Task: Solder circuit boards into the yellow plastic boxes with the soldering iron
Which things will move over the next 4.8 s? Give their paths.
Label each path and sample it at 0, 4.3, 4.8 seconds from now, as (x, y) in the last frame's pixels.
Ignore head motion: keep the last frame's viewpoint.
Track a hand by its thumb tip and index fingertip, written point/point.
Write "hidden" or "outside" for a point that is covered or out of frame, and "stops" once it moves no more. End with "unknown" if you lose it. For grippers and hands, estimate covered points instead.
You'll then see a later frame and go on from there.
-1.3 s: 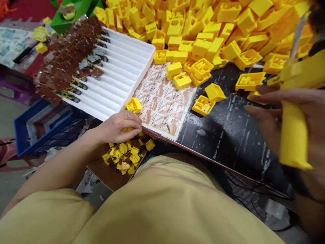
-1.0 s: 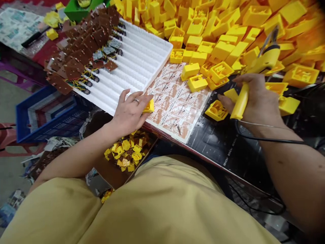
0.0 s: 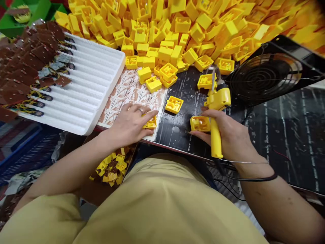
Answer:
yellow plastic box: (150, 123) (167, 127) (167, 127)
brown circuit board with wires: hidden (66, 94) (79, 96)
left hand: (155, 129)/(157, 112) (65, 69)/(65, 66) (40, 92)/(43, 95)

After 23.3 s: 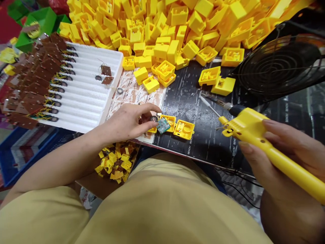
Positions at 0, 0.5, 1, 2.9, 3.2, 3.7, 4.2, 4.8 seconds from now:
yellow soldering iron: hidden (248, 134) (239, 129) hidden (232, 145) (227, 144) (254, 136) (214, 98)
green circuit board with wires: (163, 125) (162, 125) (161, 125) (171, 122) stops
left hand: (156, 122)/(159, 116) (178, 126)/(170, 124) (167, 108)/(161, 113) (186, 113)/(186, 115) (187, 114)/(186, 115) (186, 113)/(187, 115) (186, 113)/(187, 115) (184, 110)/(185, 112)

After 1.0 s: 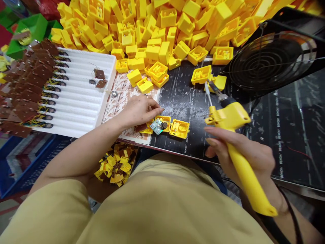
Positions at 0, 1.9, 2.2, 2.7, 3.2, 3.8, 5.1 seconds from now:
yellow soldering iron: (230, 125) hidden (225, 142) (220, 141) (246, 131) (206, 97) (215, 137)
green circuit board with wires: (157, 126) (167, 122) (167, 122) (167, 122) (166, 122) (166, 123) hidden
left hand: (161, 109)/(156, 114) (181, 113)/(181, 114) (181, 113)/(181, 115) (181, 113)/(182, 115) (181, 112)/(182, 114) (179, 110)/(180, 111) (178, 111)/(179, 112)

